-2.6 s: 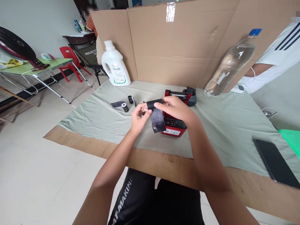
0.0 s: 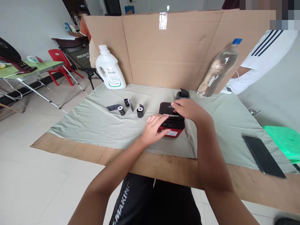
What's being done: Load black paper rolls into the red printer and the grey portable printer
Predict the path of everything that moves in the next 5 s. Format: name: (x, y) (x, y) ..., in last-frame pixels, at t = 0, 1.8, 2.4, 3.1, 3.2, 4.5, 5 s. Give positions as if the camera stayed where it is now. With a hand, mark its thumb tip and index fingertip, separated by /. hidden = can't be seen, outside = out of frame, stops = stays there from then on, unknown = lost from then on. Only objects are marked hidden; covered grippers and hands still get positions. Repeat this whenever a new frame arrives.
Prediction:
red printer with black lid: (172, 121) hidden (165, 96) stops
grey portable printer: (183, 96) (183, 95) (185, 104) (177, 120) (179, 125) (179, 126) (180, 127)
right hand: (171, 103)/(174, 112) (174, 99)/(180, 89) (179, 110)/(195, 102) (172, 129)/(186, 114) (172, 132)/(187, 117) (182, 127)/(184, 125) (185, 117)/(183, 120)

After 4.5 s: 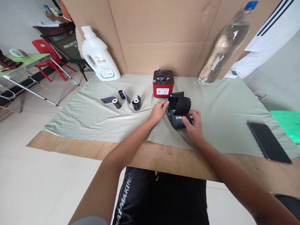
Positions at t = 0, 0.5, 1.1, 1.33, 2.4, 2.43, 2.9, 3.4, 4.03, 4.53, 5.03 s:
black paper roll: (179, 109) (178, 109) (177, 103) (172, 106) (169, 102) (168, 102) (166, 104) (119, 109) (121, 112) stops
black paper roll: (116, 103) (116, 103) (116, 103) (116, 103) (116, 103) (116, 103) (116, 103) (116, 103) (115, 102) (150, 95) (179, 102)
left hand: (169, 102)/(170, 107) (178, 119)/(178, 117) (171, 110)/(167, 113) (167, 106)/(166, 107) (168, 105)/(165, 100) (167, 105)/(164, 100) (169, 106)/(163, 103) (168, 108)/(166, 103) (168, 109)/(164, 102) (167, 108)/(165, 106) (170, 111)/(168, 104)
right hand: (183, 117)/(185, 115) (186, 106)/(183, 110) (181, 107)/(179, 104) (174, 110)/(173, 106) (169, 102)/(169, 98) (169, 101)/(169, 98) (168, 101)/(167, 98) (120, 109)/(117, 107) (112, 102)/(118, 102) (148, 95)/(146, 81) (181, 104)/(174, 100)

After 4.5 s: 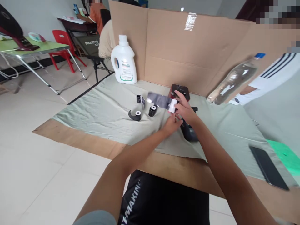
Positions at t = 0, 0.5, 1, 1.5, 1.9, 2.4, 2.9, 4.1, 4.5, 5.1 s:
red printer with black lid: (180, 94) (180, 94) (180, 94) (180, 94) (180, 94) (180, 94) (180, 94) (180, 94) (180, 98) (191, 122)
grey portable printer: (190, 131) (190, 131) (195, 133) (193, 131) (192, 130) (192, 130) (194, 125) (204, 106) stops
black paper roll: (173, 106) (198, 117) (191, 122) (191, 123) hidden hidden hidden hidden hidden hidden
left hand: (181, 120)/(180, 117) (185, 123)/(184, 116) (191, 135)/(195, 131) (192, 135)/(195, 132) (185, 125)/(184, 125) (182, 123)/(183, 120) (186, 130)/(185, 122) (173, 116)/(172, 110) (173, 95)/(174, 91) (178, 129)/(178, 116)
right hand: (172, 105)/(171, 93) (199, 119)/(191, 115) (192, 123)/(186, 121) (194, 114)/(190, 110) (195, 126)/(195, 122) (202, 126)/(198, 121) (190, 131)/(204, 121) (182, 114)/(188, 107) (177, 105)/(188, 93) (184, 134)/(200, 118)

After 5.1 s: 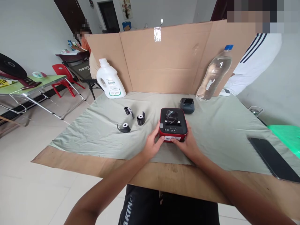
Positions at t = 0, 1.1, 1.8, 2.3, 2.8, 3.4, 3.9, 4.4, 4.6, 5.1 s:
black paper roll: hidden hidden hidden (172, 123) (173, 121) (175, 112) (154, 122) (154, 121) (158, 123) (155, 121)
left hand: (162, 134)/(161, 121) (161, 132)/(164, 125) (167, 132)/(170, 122) (165, 135)/(171, 130) (163, 135)/(172, 130) (155, 128)/(159, 128) (149, 124)/(149, 122) (154, 126)/(149, 121) (155, 129)/(151, 124) (154, 127)/(150, 120)
right hand: (171, 138)/(184, 118) (174, 138)/(181, 119) (183, 114)/(180, 105) (177, 107)/(173, 112) (172, 124)/(172, 125) (175, 116)/(171, 111) (156, 125)/(151, 120) (156, 123)/(154, 116) stops

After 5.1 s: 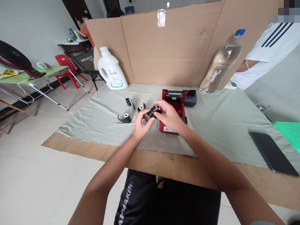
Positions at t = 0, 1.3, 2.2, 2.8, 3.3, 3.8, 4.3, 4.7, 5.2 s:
black paper roll: (154, 111) (122, 108) stops
black paper roll: (127, 117) (127, 117) (164, 106) (173, 108) (171, 111) (173, 113) (173, 113) hidden hidden
left hand: (154, 118)/(150, 110) (124, 110)/(124, 106) (158, 111)/(163, 101) (167, 121)/(173, 119) (172, 125)/(176, 125) (172, 124)/(175, 120) (171, 127)/(176, 125) (163, 117)/(165, 108) (164, 111)/(166, 108)
right hand: (155, 114)/(153, 105) (139, 149)/(131, 143) (161, 107)/(160, 105) (174, 108)/(170, 106) (174, 109)/(169, 109) (179, 98)/(175, 102) (180, 92)/(182, 104) (175, 101)/(184, 114) (172, 101)/(180, 111)

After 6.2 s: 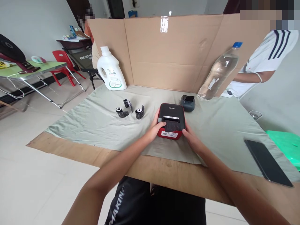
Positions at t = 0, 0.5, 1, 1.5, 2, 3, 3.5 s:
red printer with black lid: (171, 121) (169, 97) stops
grey portable printer: (188, 103) (188, 103) (186, 103) (183, 120) (175, 127) stops
left hand: (165, 123)/(160, 108) (164, 97)/(164, 88) (165, 110)/(158, 99) (165, 123)/(167, 118) (165, 132)/(169, 124) (168, 137)/(178, 136) (168, 136)/(178, 133)
right hand: (181, 127)/(180, 114) (172, 100)/(172, 92) (183, 101)/(195, 95) (176, 125)/(192, 115) (167, 134)/(184, 121) (197, 123)/(188, 113) (188, 122)/(185, 111)

